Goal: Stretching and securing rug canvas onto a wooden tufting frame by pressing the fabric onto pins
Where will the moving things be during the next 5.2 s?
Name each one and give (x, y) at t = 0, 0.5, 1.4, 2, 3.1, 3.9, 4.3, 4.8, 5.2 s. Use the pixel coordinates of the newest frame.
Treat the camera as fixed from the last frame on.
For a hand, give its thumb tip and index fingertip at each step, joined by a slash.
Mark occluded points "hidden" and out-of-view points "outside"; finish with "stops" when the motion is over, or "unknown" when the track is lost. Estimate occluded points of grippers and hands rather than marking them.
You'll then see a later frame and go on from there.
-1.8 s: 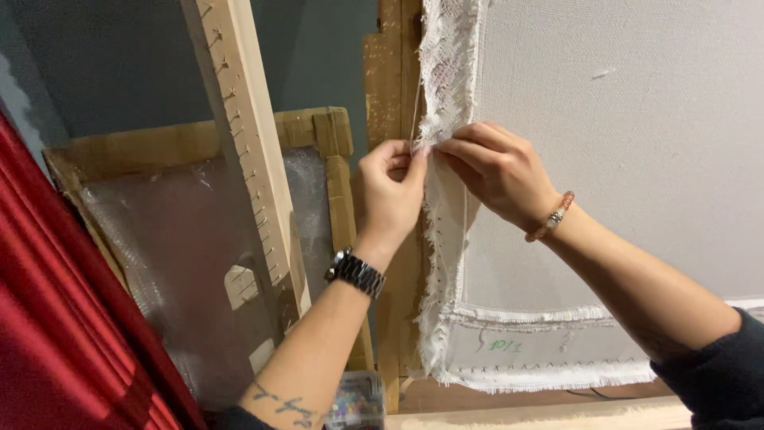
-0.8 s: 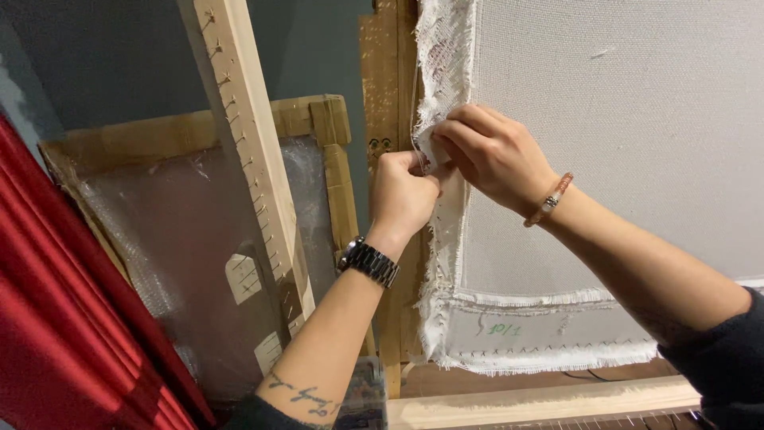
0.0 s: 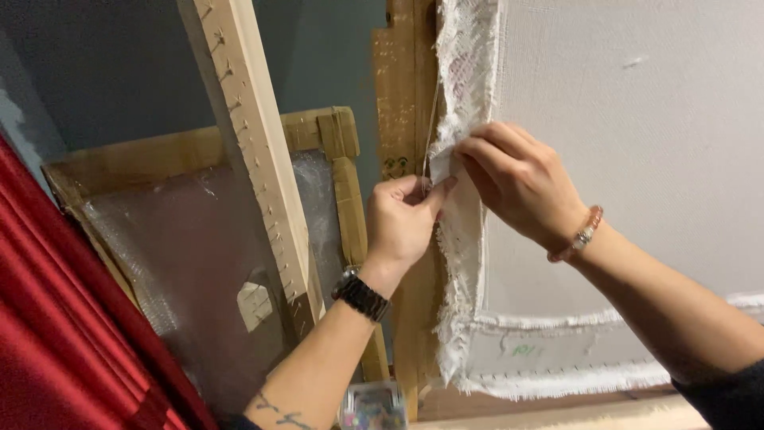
white rug canvas: (615, 155) (622, 162) (657, 186) (663, 194) (625, 181) (646, 208) (646, 212) (644, 207) (623, 205)
left hand: (447, 176)/(445, 197) (449, 179)/(441, 192) (459, 229)/(456, 235) (465, 213)/(459, 239) (448, 211)/(440, 231) (459, 251)/(455, 252) (471, 247)/(464, 266) (459, 245)/(459, 261) (447, 247)/(447, 260)
right hand: (466, 154)/(459, 153) (478, 170)/(477, 165) (472, 200)/(469, 198) (468, 200)/(465, 199) (473, 202)/(470, 197) (470, 230)/(464, 226) (470, 228)/(463, 227) stops

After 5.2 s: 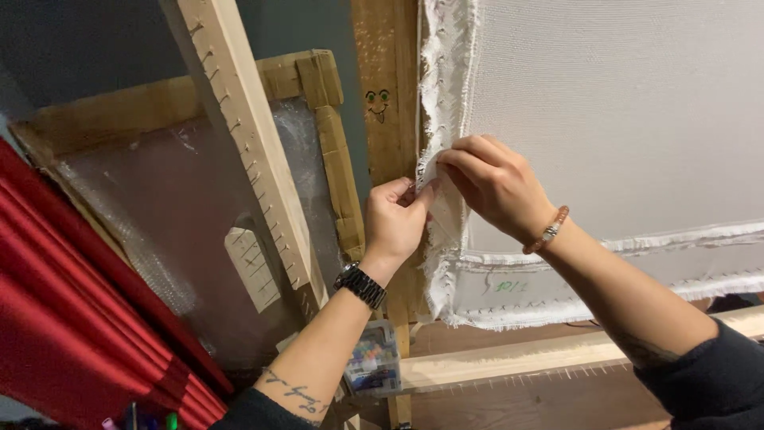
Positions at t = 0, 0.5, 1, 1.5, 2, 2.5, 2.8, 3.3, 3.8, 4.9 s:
white rug canvas: (603, 131) (590, 131) (600, 138) (600, 149) (606, 151) (599, 156) (601, 158) (589, 146) (580, 144) (586, 168)
left hand: (431, 187)/(431, 200) (433, 177)/(422, 192) (436, 211)/(435, 206) (450, 212)/(448, 227) (448, 213)/(441, 235) (453, 211)/(438, 236) (455, 200)/(438, 232) (438, 201)/(428, 229) (439, 201)/(420, 228) (448, 233)/(444, 252)
right hand: (447, 162)/(440, 162) (455, 176)/(449, 172) (453, 194)/(448, 187) (456, 194)/(448, 191) (456, 193)/(451, 189) (449, 180)/(446, 175) (447, 179)/(440, 179) (445, 175)/(439, 175) (462, 183)/(457, 181) (452, 218)/(446, 217)

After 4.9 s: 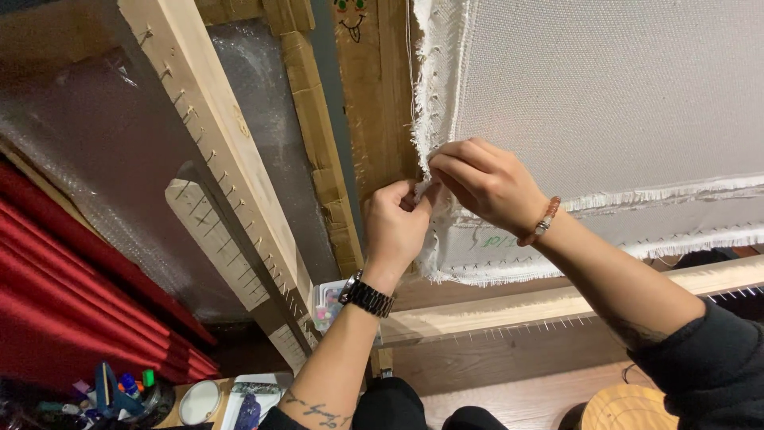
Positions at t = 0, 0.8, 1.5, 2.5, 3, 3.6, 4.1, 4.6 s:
white rug canvas: (597, 107) (579, 102) (578, 122) (577, 126) (579, 128) (583, 128) (577, 125) (573, 139)
left hand: (431, 186)/(427, 206) (415, 187)/(408, 202) (434, 214)/(425, 215) (424, 217)/(419, 236) (432, 214)/(424, 236) (422, 221)/(416, 245) (413, 211)/(409, 230) (437, 232)/(431, 244)
right hand: (437, 167)/(430, 167) (439, 168)/(433, 165) (445, 190)/(442, 188) (445, 197)/(443, 192) (441, 197)/(439, 195) (441, 199)/(439, 194) (449, 200)/(445, 198) (446, 206)/(440, 205)

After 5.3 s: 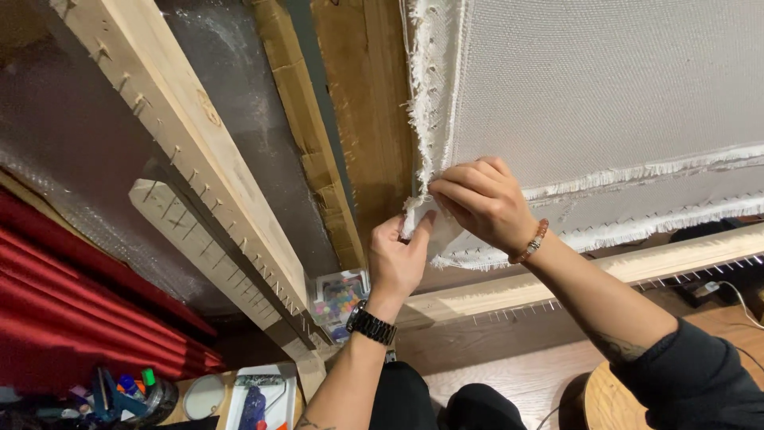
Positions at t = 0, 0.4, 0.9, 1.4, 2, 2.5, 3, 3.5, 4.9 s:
white rug canvas: (585, 107) (572, 106) (576, 113) (580, 117) (582, 122) (574, 117) (562, 121) (569, 123) (575, 123)
left hand: (429, 213)/(422, 241) (424, 206)/(411, 237) (427, 210)/(418, 233) (435, 229)/(423, 244) (439, 234)/(432, 254) (441, 222)/(430, 249) (431, 218)/(411, 238) (438, 238)/(421, 249) (436, 242)/(421, 270)
right hand: (436, 188)/(433, 189) (443, 189)/(438, 186) (442, 192)/(440, 185) (451, 216)/(446, 215) (440, 211)/(437, 210) (439, 206)/(434, 208) (451, 212)/(445, 215) (445, 210)/(441, 215) (442, 216)/(440, 220)

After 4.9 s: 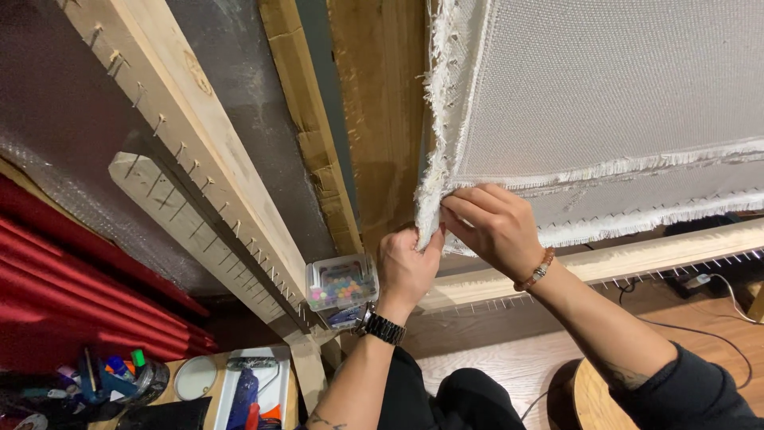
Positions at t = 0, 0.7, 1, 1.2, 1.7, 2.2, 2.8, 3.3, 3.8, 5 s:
white rug canvas: (597, 107) (589, 99) (591, 103) (590, 107) (597, 103) (616, 94) (678, 114) (678, 114) (660, 95) hidden
left hand: (437, 230)/(421, 259) (425, 217)/(414, 245) (429, 214)/(412, 242) (430, 221)/(410, 248) (435, 226)/(416, 250) (411, 227)/(394, 224) (461, 319)/(446, 302) (471, 228)/(456, 191) (433, 178)/(431, 163) outside
right hand: (446, 204)/(444, 209) (457, 206)/(452, 207) (452, 209)/(452, 207) (450, 219)/(451, 215) (449, 214)/(453, 212) (482, 203)/(484, 203) (496, 204)/(517, 176) (453, 185)/(452, 177) (441, 162)/(447, 160) outside

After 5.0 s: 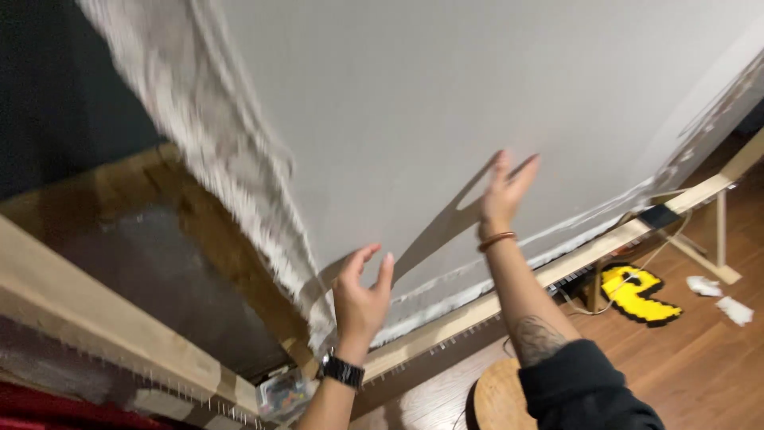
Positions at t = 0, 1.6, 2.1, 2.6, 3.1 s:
left hand: (390, 258)/(381, 246) outside unknown
right hand: (502, 155)/(534, 156) outside outside/(759, 1) (681, 85)/(649, 132) (624, 129)/(589, 163)

